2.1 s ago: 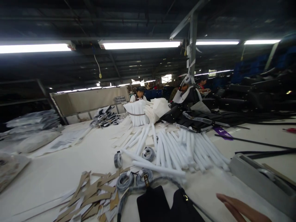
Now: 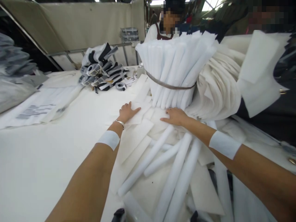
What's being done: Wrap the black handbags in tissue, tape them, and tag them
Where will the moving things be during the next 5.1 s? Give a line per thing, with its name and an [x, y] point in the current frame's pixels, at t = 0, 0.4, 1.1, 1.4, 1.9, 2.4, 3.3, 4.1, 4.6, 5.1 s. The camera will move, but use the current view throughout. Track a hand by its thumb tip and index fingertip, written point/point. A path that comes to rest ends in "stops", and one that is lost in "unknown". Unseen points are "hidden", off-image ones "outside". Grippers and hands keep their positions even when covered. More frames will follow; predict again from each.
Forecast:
bunch of white wrapping strips: [143, 126] [144, 139] outside outside outside stops
large white tissue sheet: hidden hidden hidden hidden [238, 160] [165, 131] [175, 144] hidden hidden hidden
loose white foam tubes: [169, 163] [169, 177] outside stops
left hand: [141, 108]/[131, 102] [144, 114]/[139, 116] outside/[277, 165] unknown
right hand: [160, 119]/[166, 114] [166, 134]/[168, 122] outside outside unknown

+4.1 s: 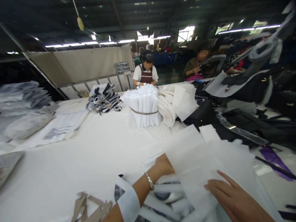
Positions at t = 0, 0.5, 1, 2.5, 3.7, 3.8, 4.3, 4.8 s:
large white tissue sheet: [208, 170] [236, 192] outside outside hidden hidden hidden hidden
right hand: [223, 194]/[204, 188] outside/[252, 212] outside outside unknown

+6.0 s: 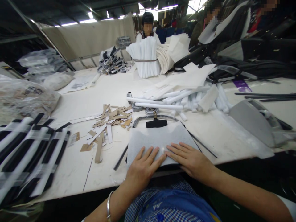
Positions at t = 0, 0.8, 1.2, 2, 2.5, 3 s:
left hand: [155, 164]/[165, 155] [155, 167]/[167, 160] stops
right hand: [178, 161]/[165, 153] [180, 166]/[170, 159] [183, 168]/[175, 163] [173, 155]/[165, 149] [176, 157]/[164, 151] [177, 158]/[163, 150]

